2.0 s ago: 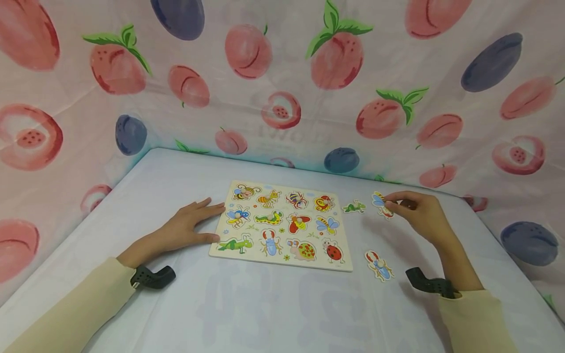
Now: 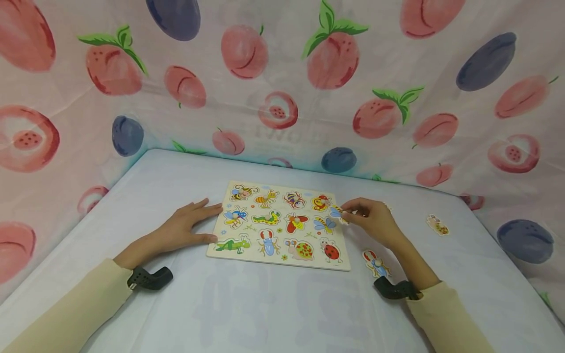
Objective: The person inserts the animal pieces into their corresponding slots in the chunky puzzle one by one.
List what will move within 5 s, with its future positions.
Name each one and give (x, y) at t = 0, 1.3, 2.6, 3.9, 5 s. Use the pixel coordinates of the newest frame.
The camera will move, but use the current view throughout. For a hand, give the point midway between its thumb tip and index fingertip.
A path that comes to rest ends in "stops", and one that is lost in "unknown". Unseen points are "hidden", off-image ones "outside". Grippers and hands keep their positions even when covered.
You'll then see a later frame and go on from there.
blue butterfly puzzle piece: (336, 214) (322, 224) stops
right hand: (343, 212) (327, 223) stops

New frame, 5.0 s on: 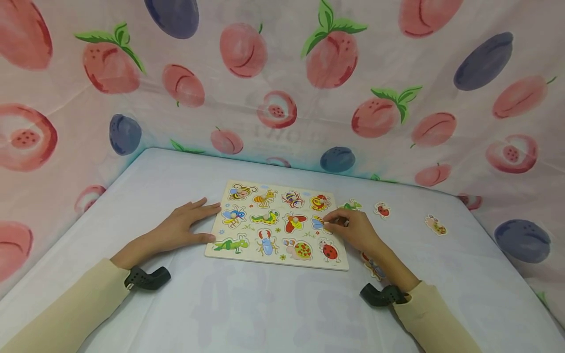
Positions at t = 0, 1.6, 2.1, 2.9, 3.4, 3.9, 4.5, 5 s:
right hand: (326, 223) (352, 204) stops

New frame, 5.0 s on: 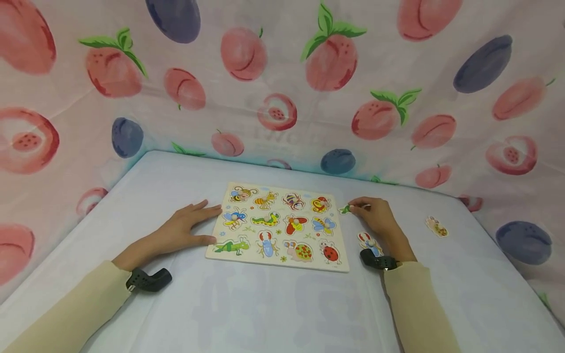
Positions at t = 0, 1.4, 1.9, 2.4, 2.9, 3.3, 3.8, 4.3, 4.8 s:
green grasshopper puzzle piece: (348, 209) (347, 207) (346, 207) (345, 202) (334, 192) (318, 193) (301, 197) (285, 202) (266, 211)
right hand: (351, 206) (350, 206) (350, 205) (348, 200) (336, 191) (321, 190) (304, 196) (289, 200) (271, 209)

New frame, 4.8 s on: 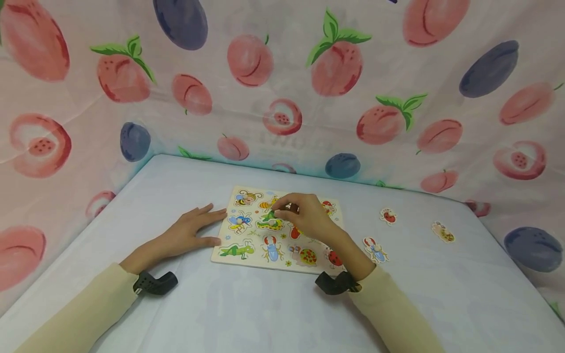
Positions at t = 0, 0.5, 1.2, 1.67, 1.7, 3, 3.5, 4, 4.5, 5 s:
green grasshopper puzzle piece: (271, 215) (255, 225) (236, 241) (232, 247) stops
right hand: (275, 213) (258, 223) (239, 236) (236, 243) (236, 244) (235, 247) stops

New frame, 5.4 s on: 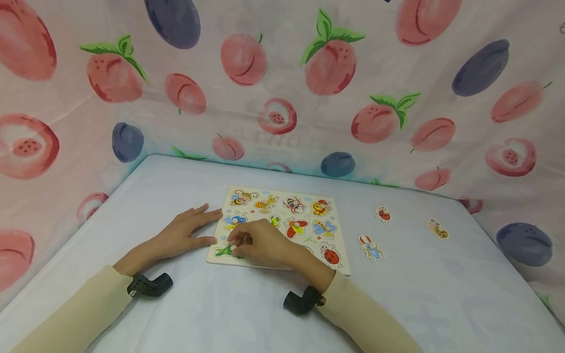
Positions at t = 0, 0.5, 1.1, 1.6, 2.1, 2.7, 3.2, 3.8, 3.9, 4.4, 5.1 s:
right hand: (233, 248) (263, 226) (306, 214) (335, 223) (360, 236) (372, 241) stops

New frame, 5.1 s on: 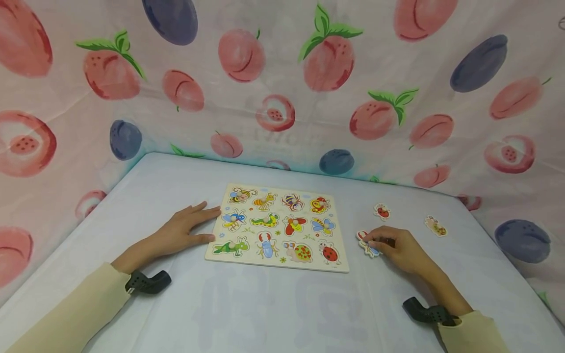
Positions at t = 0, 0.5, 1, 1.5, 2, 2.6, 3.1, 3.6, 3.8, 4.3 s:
blue stag beetle puzzle piece: (368, 244) (367, 242) (363, 241) (356, 243) (337, 237) (319, 234) (304, 232) (290, 236) (285, 236) (270, 243)
right hand: (369, 242) (367, 239) (362, 240) (355, 243) (336, 238) (319, 235) (305, 235) (288, 236) (282, 236) (270, 239)

